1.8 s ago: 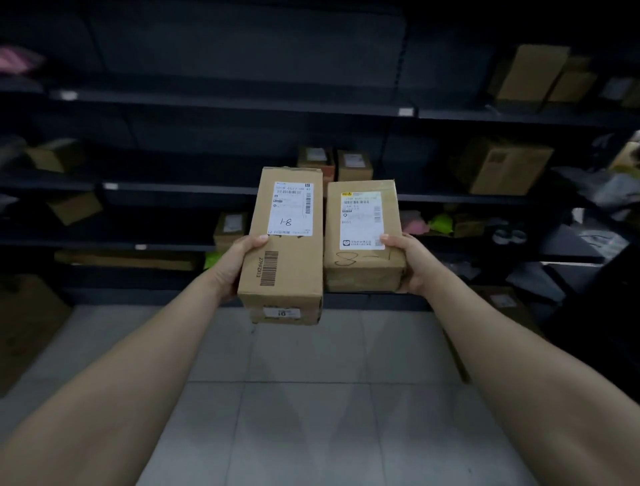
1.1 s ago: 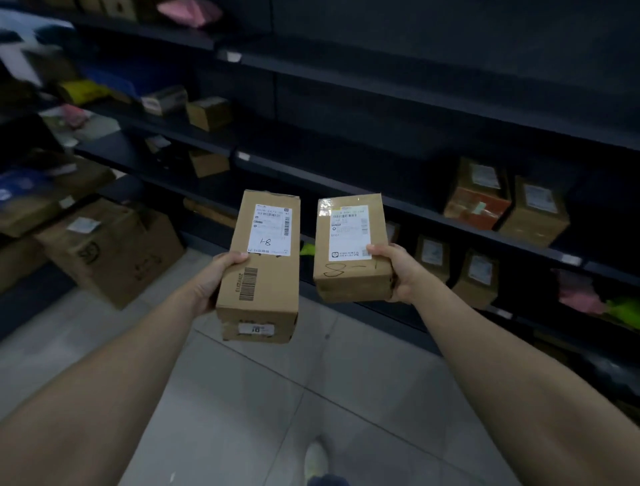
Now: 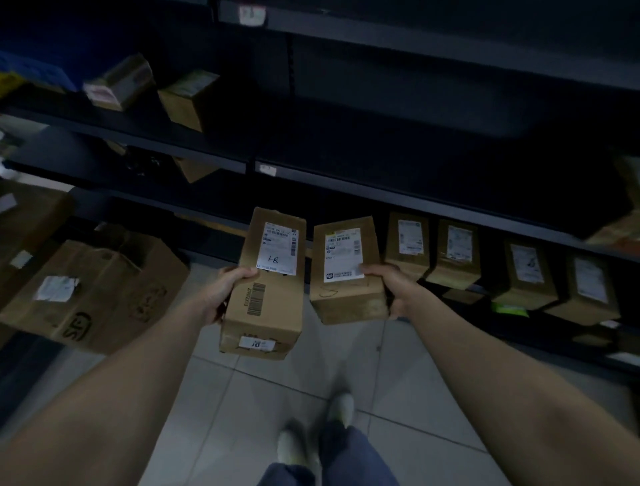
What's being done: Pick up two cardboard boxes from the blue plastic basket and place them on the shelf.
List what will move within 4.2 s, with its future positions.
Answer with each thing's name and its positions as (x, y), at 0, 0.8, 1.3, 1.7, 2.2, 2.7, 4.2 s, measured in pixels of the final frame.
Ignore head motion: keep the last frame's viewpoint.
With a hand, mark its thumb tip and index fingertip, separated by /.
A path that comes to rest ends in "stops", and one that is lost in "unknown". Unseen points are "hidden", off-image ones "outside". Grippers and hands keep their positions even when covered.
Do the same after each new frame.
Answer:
long cardboard box with barcode: (266, 283) (283, 228) (290, 218) (286, 216) (284, 187) (284, 187) hidden
medium taped cardboard box: (347, 270) (334, 224) (330, 219) (332, 221) (322, 199) (322, 199) hidden
left hand: (261, 270)/(252, 280) (281, 217)/(277, 225) (287, 204)/(289, 212) (284, 206)/(283, 209) (308, 208)/(310, 206) (412, 102)/(435, 78) unknown
right hand: (355, 269)/(355, 273) (341, 226)/(352, 233) (337, 222)/(340, 229) (344, 228)/(349, 233) (334, 202)/(343, 200) (440, 102)/(469, 95) unknown

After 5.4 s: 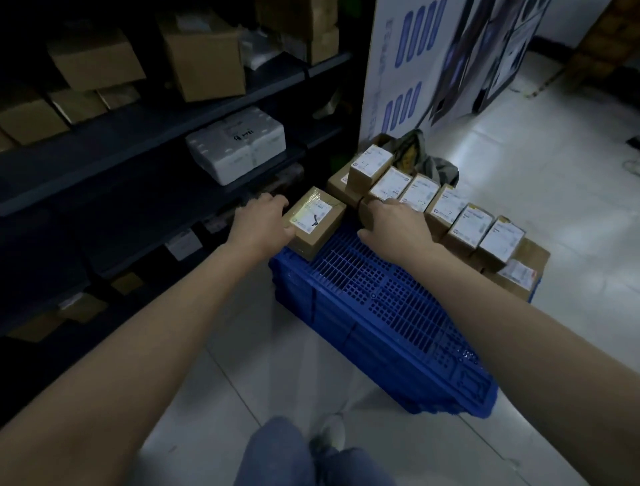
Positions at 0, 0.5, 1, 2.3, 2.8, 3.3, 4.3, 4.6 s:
wide cardboard box marked 1-6 with black scribble: (313, 221) (313, 221) (312, 212) (326, 147) (304, 126) (238, 80) hidden hidden
small cardboard box marked 1-7: (370, 167) (370, 167) (370, 167) (367, 167) (351, 136) (293, 78) hidden hidden
left hand: (293, 224)/(285, 200) (299, 215)/(288, 197) (310, 215)/(307, 223) (322, 148)/(324, 155) (298, 130)/(302, 139) (226, 87)/(235, 99) unknown
right hand: (359, 227)/(372, 213) (331, 215)/(344, 206) (326, 218)/(339, 220) (369, 163)/(369, 173) (355, 129)/(359, 138) (300, 66)/(302, 78) unknown

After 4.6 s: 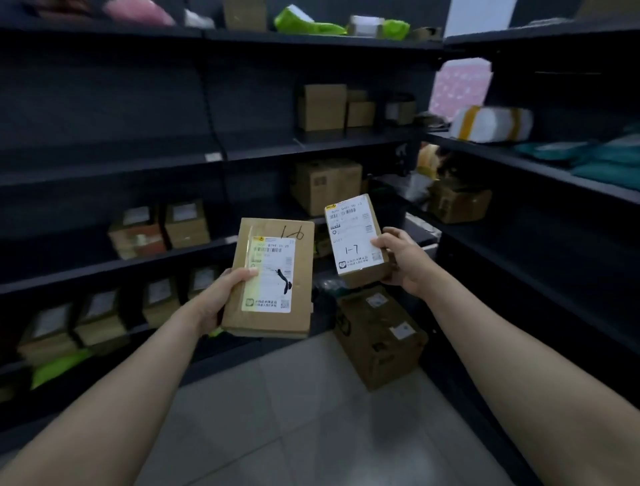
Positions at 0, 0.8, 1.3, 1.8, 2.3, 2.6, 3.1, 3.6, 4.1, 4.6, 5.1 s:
wide cardboard box marked 1-6 with black scribble: (270, 278) (147, 255) (47, 268) outside outside outside outside outside outside (126, 117) (162, 124)
small cardboard box marked 1-7: (357, 240) (224, 209) (140, 219) (73, 235) (61, 233) (65, 238) (70, 236) (76, 241) (76, 241) (76, 241) hidden
left hand: (258, 271)/(258, 272) (135, 256)/(131, 262) (34, 270)/(33, 275) outside outside outside outside outside outside/(20, 159) (124, 105)/(130, 124) (156, 108)/(155, 130)
right hand: (372, 241)/(378, 230) (234, 206)/(239, 202) (149, 214)/(158, 212) (80, 229)/(89, 234) (60, 227)/(69, 238) (68, 234)/(73, 244) (79, 236)/(80, 239) (21, 188)/(35, 190) (79, 120)/(91, 119) (175, 110)/(181, 106) (188, 108)/(195, 105)

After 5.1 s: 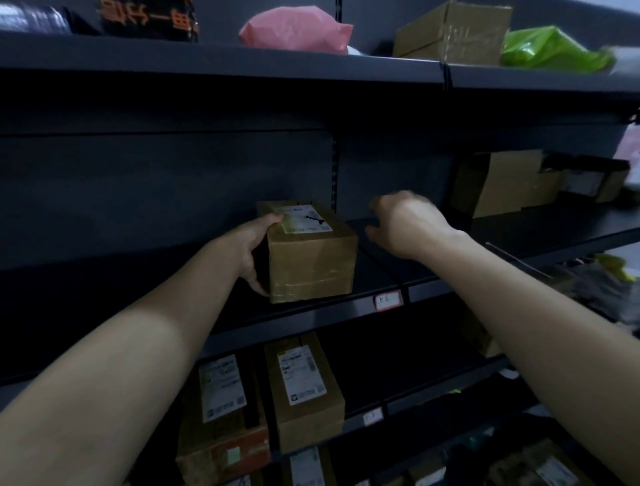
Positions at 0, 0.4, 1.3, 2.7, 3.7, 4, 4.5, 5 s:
wide cardboard box marked 1-6 with black scribble: (308, 251) (299, 263) stops
left hand: (294, 216)/(275, 246) (275, 206)/(272, 213) unknown
right hand: (367, 221)/(375, 213) (358, 233)/(359, 219) unknown

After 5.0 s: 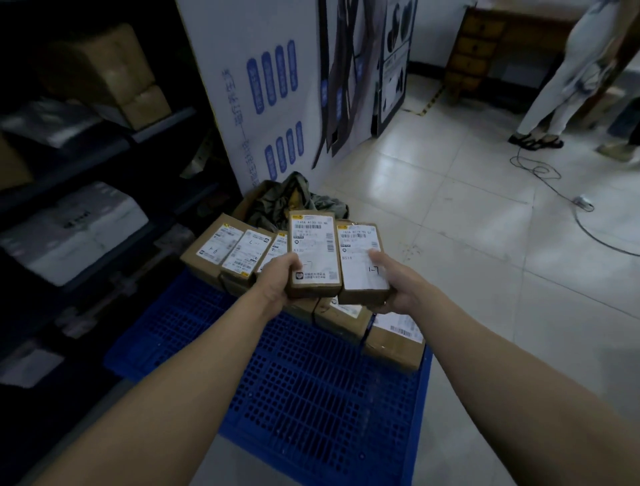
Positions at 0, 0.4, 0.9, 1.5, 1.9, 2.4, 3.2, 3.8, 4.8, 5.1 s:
small cardboard box with faint 1-7 mark: (314, 252) (18, 294) hidden hidden hidden hidden hidden hidden hidden hidden
small cardboard box with bold 1-7 mark: (361, 262) (144, 267) hidden hidden hidden hidden hidden hidden hidden hidden
left hand: (301, 269)/(310, 263) outside/(2, 299) unknown
right hand: (367, 253)/(364, 269) (142, 264)/(148, 274) unknown

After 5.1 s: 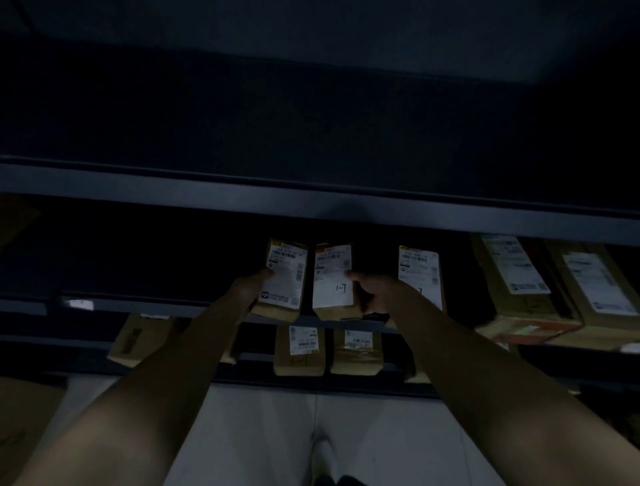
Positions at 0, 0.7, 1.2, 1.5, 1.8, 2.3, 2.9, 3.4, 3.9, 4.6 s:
small cardboard box with faint 1-7 mark: (282, 280) (297, 285) (297, 285) (297, 285) hidden hidden hidden hidden hidden hidden
left hand: (273, 274)/(272, 279) (292, 274)/(290, 266) (607, 406)/outside unknown
right hand: (344, 278)/(345, 286) (357, 282)/(371, 274) outside unknown

